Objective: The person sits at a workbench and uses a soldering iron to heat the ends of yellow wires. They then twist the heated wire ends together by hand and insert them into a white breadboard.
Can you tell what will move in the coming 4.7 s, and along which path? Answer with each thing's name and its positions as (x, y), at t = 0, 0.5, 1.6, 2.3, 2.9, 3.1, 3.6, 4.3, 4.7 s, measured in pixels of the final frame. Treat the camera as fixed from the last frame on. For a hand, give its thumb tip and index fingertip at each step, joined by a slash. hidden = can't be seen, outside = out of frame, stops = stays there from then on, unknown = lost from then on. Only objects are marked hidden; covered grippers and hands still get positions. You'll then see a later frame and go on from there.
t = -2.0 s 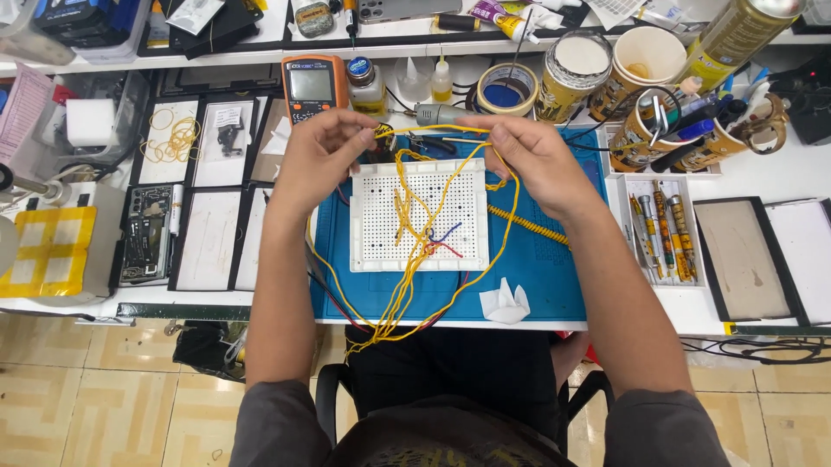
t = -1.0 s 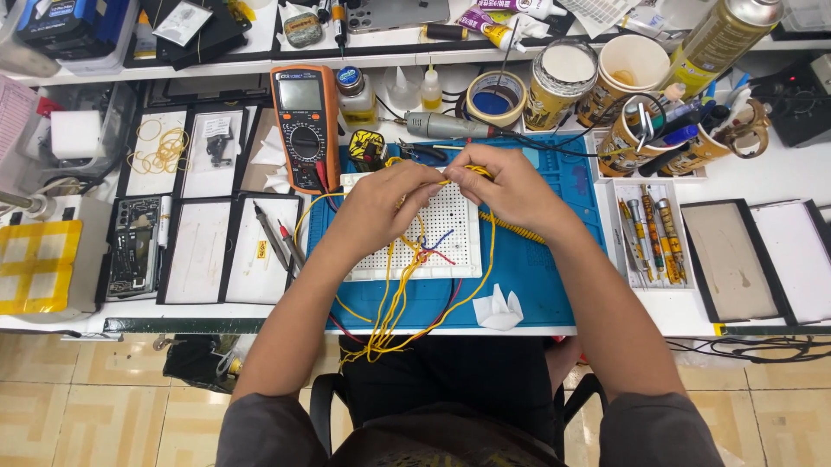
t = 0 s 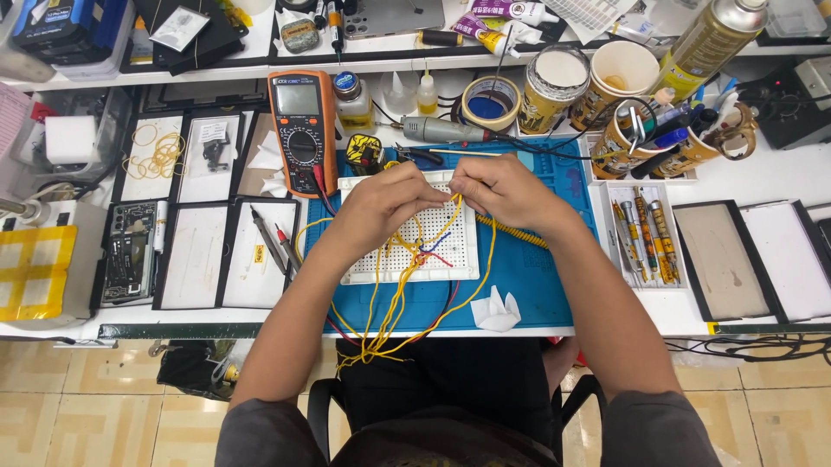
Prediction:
bundle of yellow wires: (426, 236) (417, 231) (418, 233) (418, 232) (414, 244) stops
left hand: (437, 200)/(447, 198) (420, 172)/(424, 169) (421, 166)/(423, 164) (432, 180)/(430, 176) (431, 179)/(443, 170) (428, 173)/(435, 167) (422, 169)/(422, 164) (433, 186)/(435, 183) (446, 210)/(440, 189)
right hand: (449, 175)/(463, 201) (450, 174)/(437, 181) (441, 179)/(436, 184) (450, 159)/(444, 169) (448, 169)/(443, 186) (445, 164)/(440, 176) (447, 163)/(435, 162) (456, 155)/(445, 158) (452, 157)/(441, 161)

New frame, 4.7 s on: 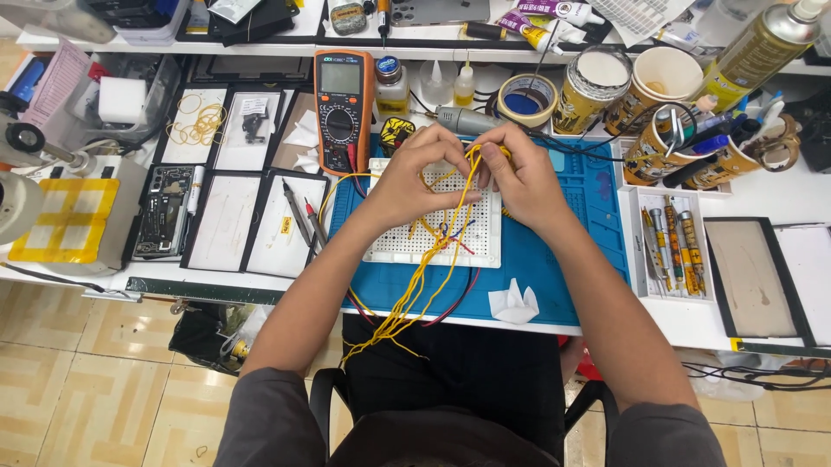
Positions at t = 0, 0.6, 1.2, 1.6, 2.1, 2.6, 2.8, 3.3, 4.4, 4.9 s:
bundle of yellow wires: (441, 221) (429, 217) (426, 217) (430, 217) (435, 213) (436, 215) (436, 215) (439, 216) (455, 195) (447, 189)
left hand: (476, 194)/(472, 172) (454, 150)/(471, 135) (451, 155)/(466, 151) (462, 164)/(471, 157) (458, 164)/(472, 150) (461, 180)/(467, 171) (465, 182)/(469, 179) (469, 200)/(476, 195) (410, 181)/(426, 160) (250, 233)/(264, 226)
right hand: (487, 143)/(474, 147) (480, 142)/(473, 137) (475, 151)/(466, 159) (483, 146)/(477, 162) (500, 130)/(487, 154) (507, 133)/(492, 156) (509, 131)/(493, 156) (499, 142)/(486, 166) (562, 104)/(532, 121) (580, 102)/(535, 135)

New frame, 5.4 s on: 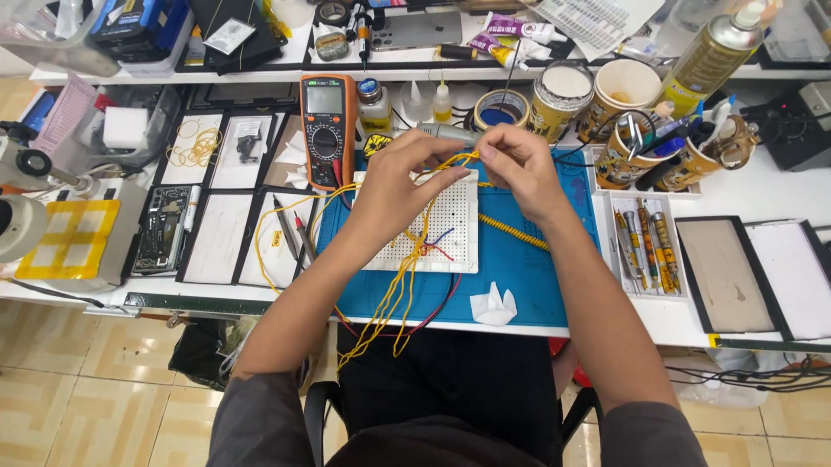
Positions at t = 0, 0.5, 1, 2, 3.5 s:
left hand: (461, 172)/(459, 144) (439, 158)/(437, 155) (448, 171)/(445, 173) (449, 185)/(454, 184) outside/(542, 417)
right hand: (482, 142)/(474, 159) (463, 150)/(458, 162) (468, 140)/(462, 160) (469, 139)/(466, 165) (491, 127)/(480, 143)

